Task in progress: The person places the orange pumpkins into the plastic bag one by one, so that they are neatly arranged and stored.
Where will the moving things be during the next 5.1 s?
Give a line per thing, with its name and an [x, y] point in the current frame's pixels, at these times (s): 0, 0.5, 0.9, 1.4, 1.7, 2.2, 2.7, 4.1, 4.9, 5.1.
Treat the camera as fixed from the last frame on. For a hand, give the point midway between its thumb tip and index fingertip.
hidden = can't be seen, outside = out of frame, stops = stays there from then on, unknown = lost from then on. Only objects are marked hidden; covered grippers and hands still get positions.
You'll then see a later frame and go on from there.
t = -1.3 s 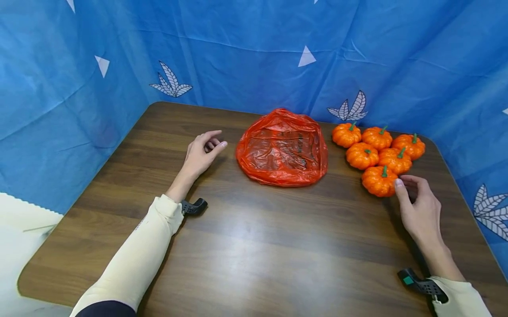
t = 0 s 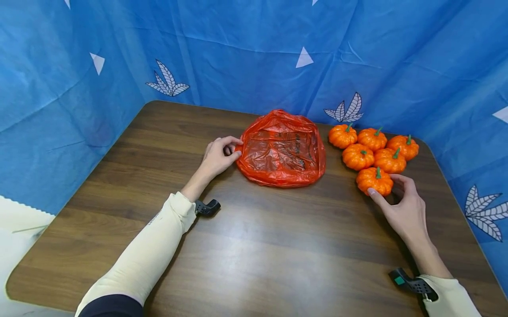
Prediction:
small orange pumpkin: [375, 182] [379, 181] [388, 164] [389, 148] [368, 134] [328, 119] [296, 120] [284, 133] stops
right hand: [386, 183] [387, 180] [396, 164] [397, 147] [375, 132] [333, 116] [299, 118] [290, 137] [307, 132] [318, 130]

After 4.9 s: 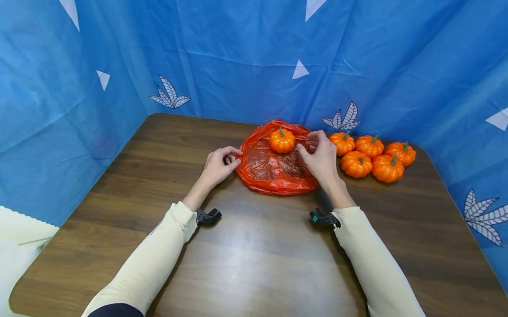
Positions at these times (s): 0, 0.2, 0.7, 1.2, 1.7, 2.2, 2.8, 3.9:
small orange pumpkin: [387, 168] [387, 168] [387, 168] [387, 168] [387, 168] [387, 168] [384, 165] [385, 148]
right hand: [305, 140] [316, 138] [369, 130] [414, 145] [405, 157] [399, 162] [398, 165] [396, 148]

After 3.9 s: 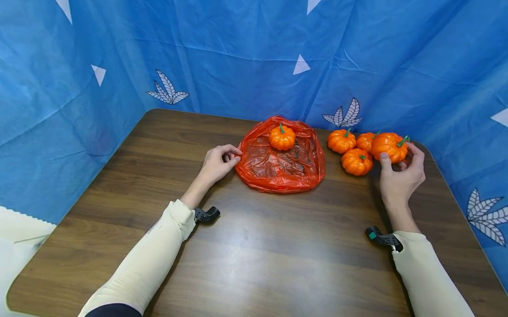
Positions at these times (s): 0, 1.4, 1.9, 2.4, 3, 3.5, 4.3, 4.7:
small orange pumpkin: [389, 147] [281, 115] [257, 135] [250, 143] stops
right hand: [398, 146] [284, 113] [257, 133] [252, 142] [256, 143] [273, 138] [333, 130] [364, 135]

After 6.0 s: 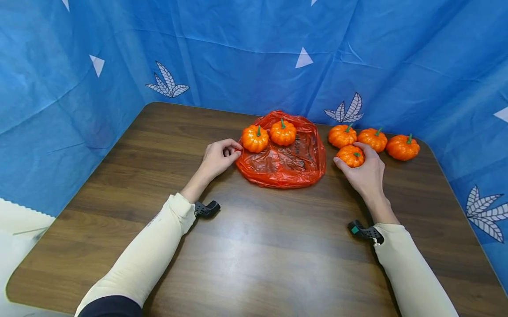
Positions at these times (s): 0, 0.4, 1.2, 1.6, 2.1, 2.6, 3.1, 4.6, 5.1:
small orange pumpkin: [351, 157] [352, 154] [337, 145] [315, 139] [309, 145] [308, 142] stops
right hand: [348, 151] [350, 148] [337, 140] [315, 135] [308, 140] [316, 140] [320, 138] [427, 156] [419, 151]

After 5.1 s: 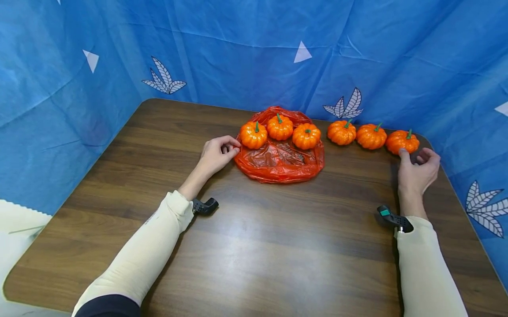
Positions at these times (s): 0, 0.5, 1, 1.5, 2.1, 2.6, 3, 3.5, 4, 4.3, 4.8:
small orange pumpkin: [402, 143] [403, 141] [404, 141] [402, 150] [397, 163] [391, 160] [378, 157] [336, 149] [308, 141] [290, 140] [278, 145]
right hand: [419, 146] [411, 135] [409, 135] [408, 144] [404, 157] [395, 153] [381, 150] [339, 144] [309, 138] [289, 136] [277, 140]

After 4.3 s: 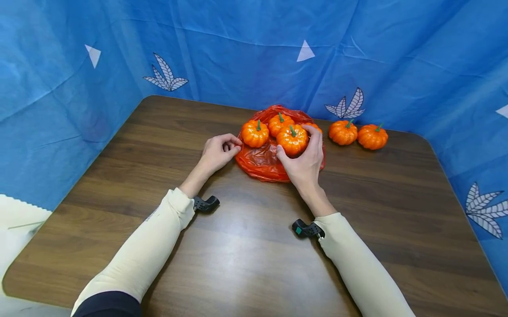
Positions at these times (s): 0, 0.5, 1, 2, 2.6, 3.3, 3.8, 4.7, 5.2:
small orange pumpkin: [292, 139] [280, 144] stops
right hand: [291, 135] [279, 140] [276, 142] [312, 132] [360, 132] [391, 140] [385, 140] [378, 131] [380, 135]

